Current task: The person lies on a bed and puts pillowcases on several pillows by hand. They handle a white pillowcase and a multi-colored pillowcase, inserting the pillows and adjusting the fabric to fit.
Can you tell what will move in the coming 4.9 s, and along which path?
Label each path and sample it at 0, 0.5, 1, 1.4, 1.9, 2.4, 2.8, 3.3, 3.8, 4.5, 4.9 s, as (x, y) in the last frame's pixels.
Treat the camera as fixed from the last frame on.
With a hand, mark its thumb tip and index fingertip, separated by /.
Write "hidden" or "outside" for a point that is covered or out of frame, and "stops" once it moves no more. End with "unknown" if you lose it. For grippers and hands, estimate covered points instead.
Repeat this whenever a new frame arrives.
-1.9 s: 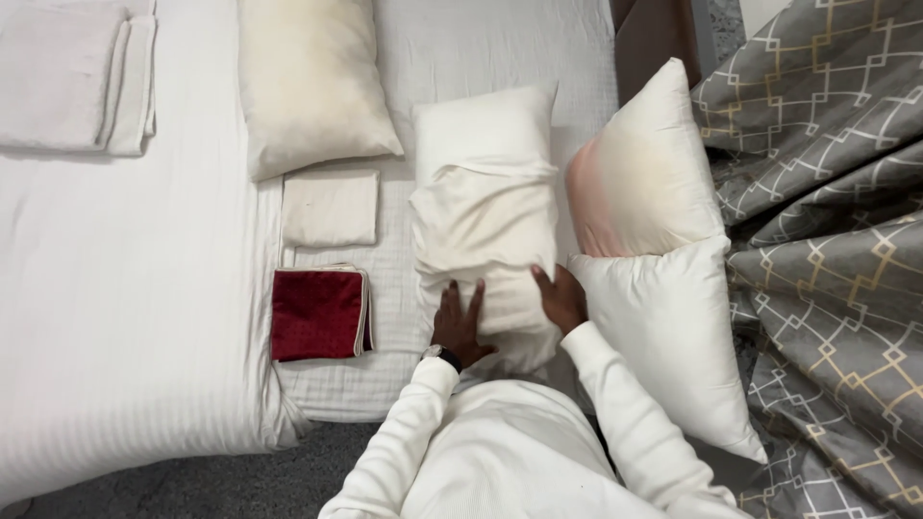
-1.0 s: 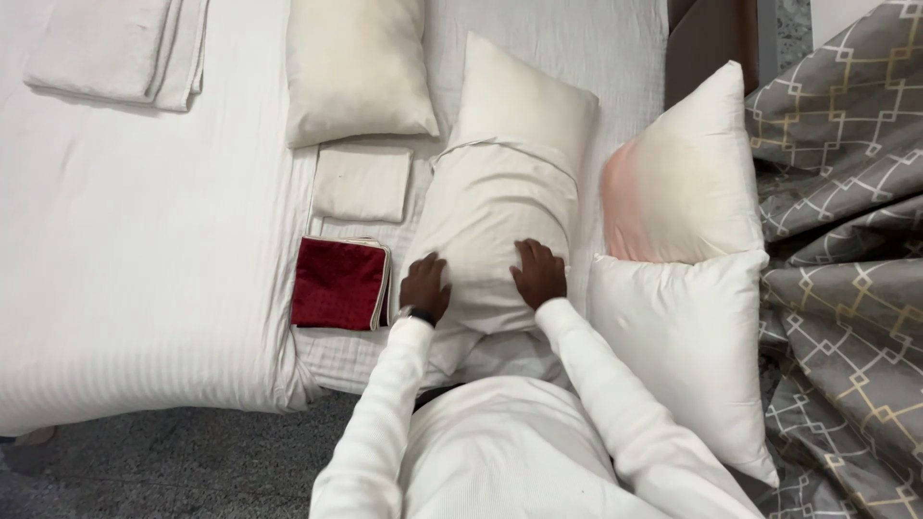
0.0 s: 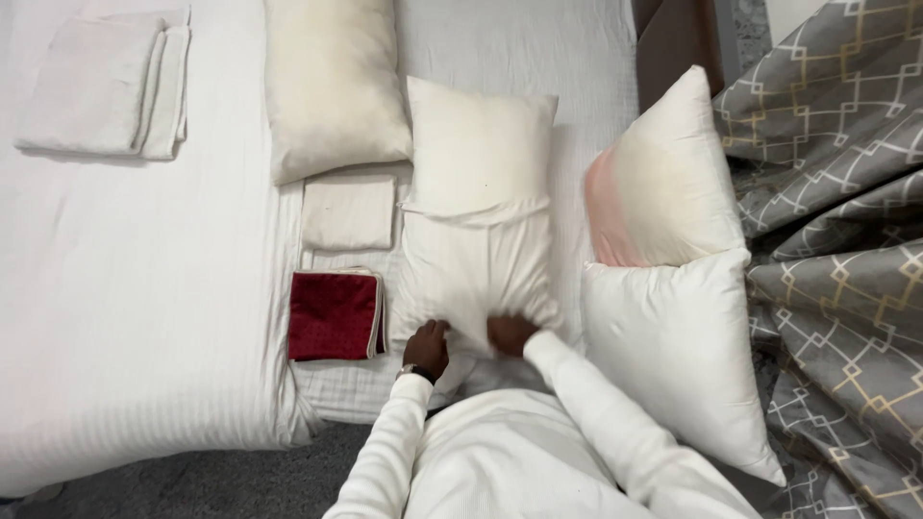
white pillow: (479, 176) (487, 176) (486, 172) (474, 148) (471, 160) (444, 163) (401, 178) (396, 175) (373, 198) (384, 197) (372, 186)
white striped pillowcase: (476, 281) (481, 282) (480, 275) (478, 246) (469, 288) (436, 291) (404, 303) (402, 300) (378, 308) (383, 321) (385, 304)
left hand: (444, 346)/(447, 334) (443, 321)/(445, 308) (464, 332)/(446, 289) (489, 301)/(456, 257) (407, 305)/(411, 284) (375, 344)/(364, 307) (378, 352)/(349, 334) (374, 339)/(351, 316) (357, 354)/(328, 323) (400, 380)/(341, 350) (402, 365)/(338, 342)
right hand: (494, 344)/(497, 333) (529, 311)/(535, 299) (556, 295)/(554, 304) (498, 317)/(508, 327) (515, 273)/(537, 256) (454, 296)/(461, 278) (424, 314)/(422, 294) (431, 293)/(431, 270) (413, 382)/(400, 352) (447, 341)/(451, 345) (460, 313)/(461, 314)

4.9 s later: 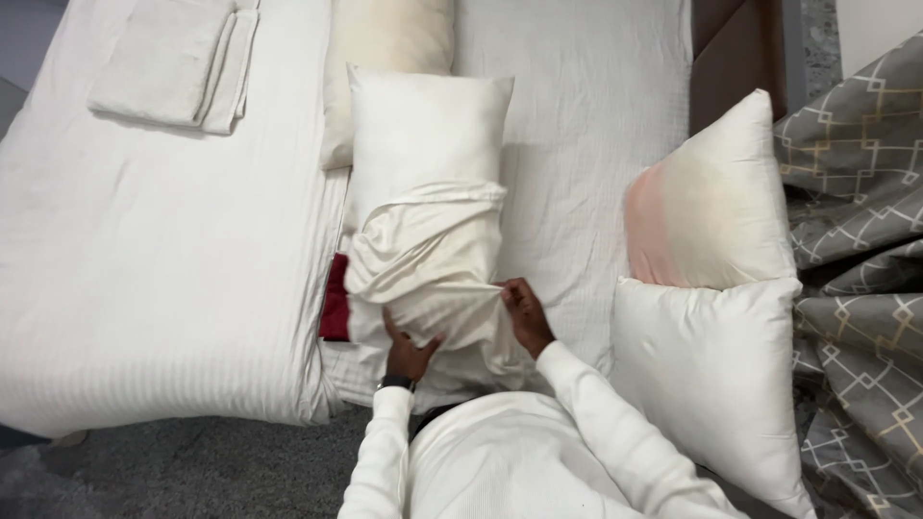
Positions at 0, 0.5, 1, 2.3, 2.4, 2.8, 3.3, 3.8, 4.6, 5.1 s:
white pillow: (428, 161) (443, 173) (479, 169) (481, 191) (479, 196) (484, 195) (483, 189) (399, 189) (363, 235) (378, 239)
white striped pillowcase: (430, 277) (466, 286) (497, 280) (505, 302) (504, 307) (505, 308) (510, 295) (473, 291) (456, 327) (473, 340)
left hand: (441, 337)/(381, 310) (468, 322)/(447, 309) (509, 373)/(506, 371) (448, 349)/(444, 345) (450, 355)/(447, 352) (471, 355)/(466, 329) (497, 337)/(461, 297) (426, 330)/(437, 315) (418, 324)/(386, 300) (454, 377)/(433, 343)
right hand: (504, 291)/(503, 292) (503, 358)/(503, 357) (526, 292)/(530, 269) (567, 309)/(580, 288) (565, 313)/(584, 290) (565, 305)/(571, 306) (601, 279)/(589, 274) (443, 353)/(443, 354) (443, 292)/(420, 258) (485, 307)/(477, 297)

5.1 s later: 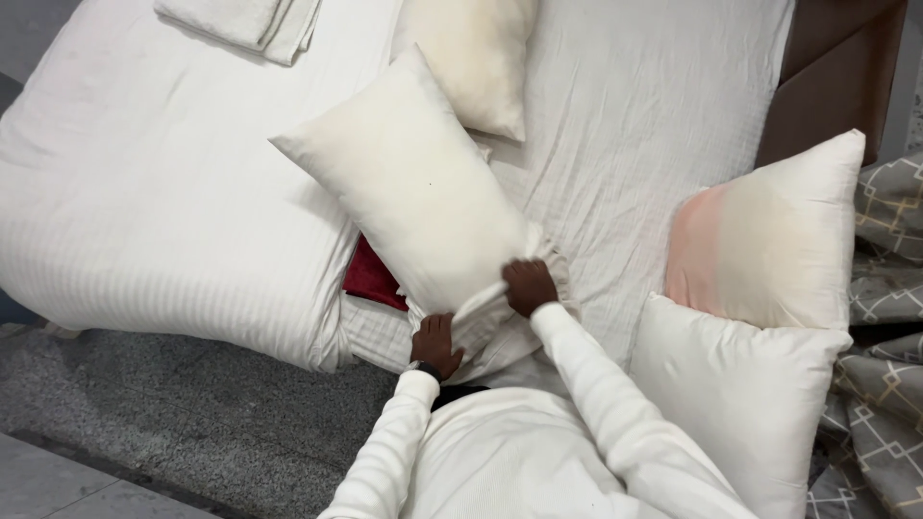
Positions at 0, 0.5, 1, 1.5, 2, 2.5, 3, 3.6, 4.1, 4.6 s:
white pillow: (418, 199) (423, 205) (425, 201) (429, 202) (416, 203) (419, 193) (423, 206) (514, 209) (699, 23) (643, 65)
white striped pillowcase: (490, 320) (505, 331) (512, 324) (504, 329) (493, 337) (508, 325) (512, 316) (512, 316) (512, 316) (500, 296)
left hand: (463, 352)/(450, 314) (474, 351)/(458, 337) (486, 350)/(475, 308) (480, 345)/(473, 336) (474, 354)/(457, 327) (456, 332)/(426, 296) (458, 312)/(407, 285) (504, 292)/(486, 258) (580, 77)/(545, 29) (451, 330)/(429, 302)
right hand: (510, 291)/(504, 279) (519, 313)/(524, 299) (530, 272)/(572, 265) (515, 282)/(561, 256) (505, 312)/(551, 280) (554, 287)/(558, 302) (491, 265)/(526, 229) (572, 264)/(589, 242) (781, 86)/(793, 86) (534, 333)/(550, 310)

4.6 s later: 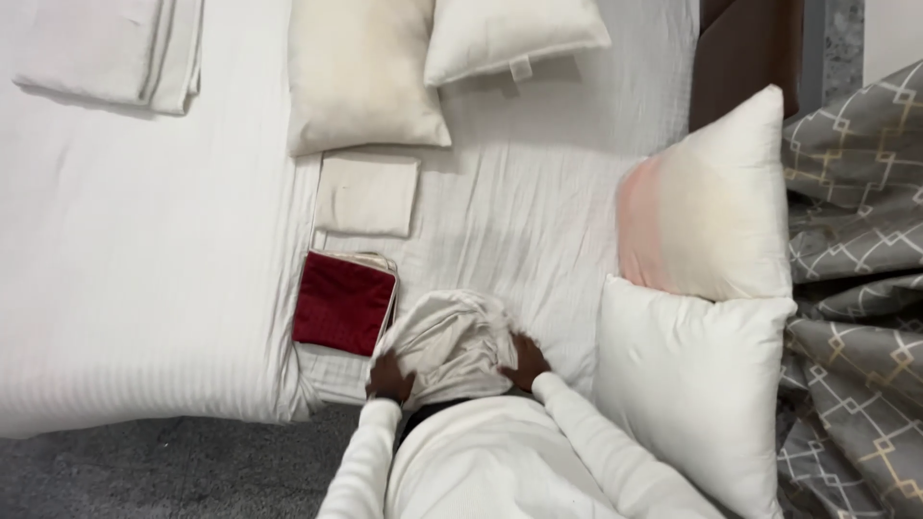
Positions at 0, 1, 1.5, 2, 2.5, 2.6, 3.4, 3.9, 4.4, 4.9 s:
white striped pillowcase: (450, 346) (457, 373) (472, 427) (543, 425) (523, 341) (525, 340) outside (534, 336) (604, 464) (599, 467)
left hand: (417, 366)/(390, 340) (394, 344)/(404, 344) (337, 320)/(330, 308) (385, 349)/(377, 335) (413, 386)/(417, 373) (417, 375)/(417, 367) (348, 266)/(344, 272) (380, 345)/(373, 338) (503, 380)/(513, 360) (458, 387)/(472, 366)
right hand: (501, 351)/(515, 323) (513, 318)/(511, 298) (627, 212)/(647, 209) (695, 345)/(708, 335) (577, 425)/(581, 416) (576, 416)/(582, 402) (855, 293)/(867, 290) (602, 396)/(593, 379) (515, 402)/(516, 371) (516, 380)/(513, 367)

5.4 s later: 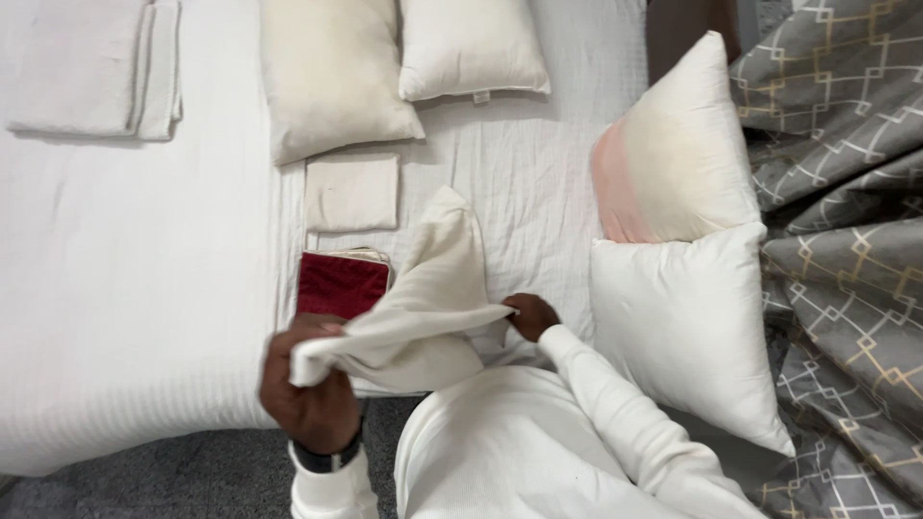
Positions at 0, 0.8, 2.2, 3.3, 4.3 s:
white striped pillowcase: (425, 296) (454, 257) (456, 246) (503, 174) (488, 281)
left hand: (324, 343)/(332, 334) (314, 350)/(312, 343) (332, 307)/(330, 295) (287, 257)/(276, 277) (374, 405)/(385, 395)
right hand: (505, 310)/(500, 304) (472, 319)/(475, 291) (557, 299)/(565, 295) (721, 232)/(713, 214) (624, 379)/(618, 377)

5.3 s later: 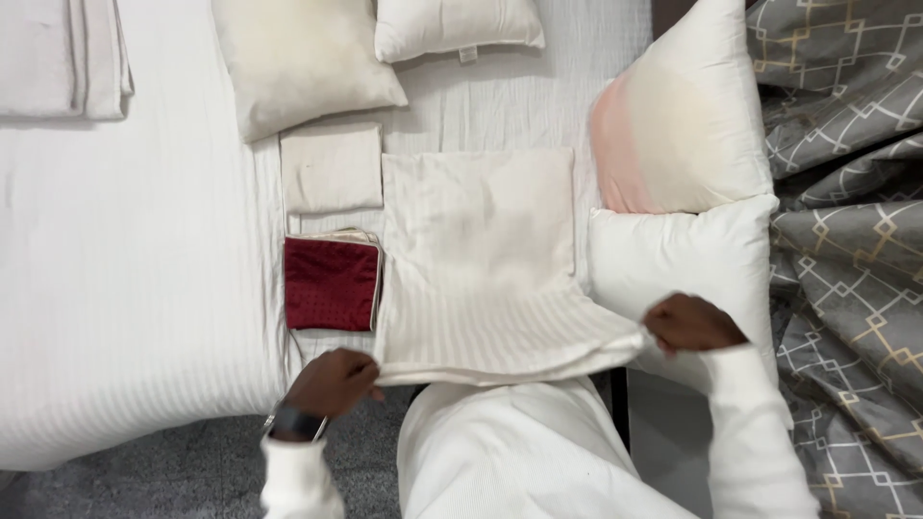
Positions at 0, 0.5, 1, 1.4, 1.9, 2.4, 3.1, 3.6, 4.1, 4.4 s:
white striped pillowcase: (485, 267) (477, 192) (476, 210) (478, 219) (477, 247) (511, 252) (438, 272) (449, 219) (500, 190) (483, 265)
left hand: (375, 367)/(375, 381) (394, 206)/(366, 191) (397, 272)/(391, 280) (379, 285)/(383, 291) (398, 290)/(398, 296) (458, 313)/(450, 318) (336, 264)/(331, 278) (328, 196)/(326, 186) (398, 265)/(400, 238) (405, 345)/(412, 326)
right hand: (646, 318)/(649, 335) (558, 190)/(580, 170) (557, 266)/(565, 264) (572, 275)/(576, 281) (542, 306)/(551, 291) (462, 309)/(451, 294) (506, 304)/(511, 268) (538, 174)/(551, 163) (592, 251)/(582, 234) (544, 329)/(546, 318)

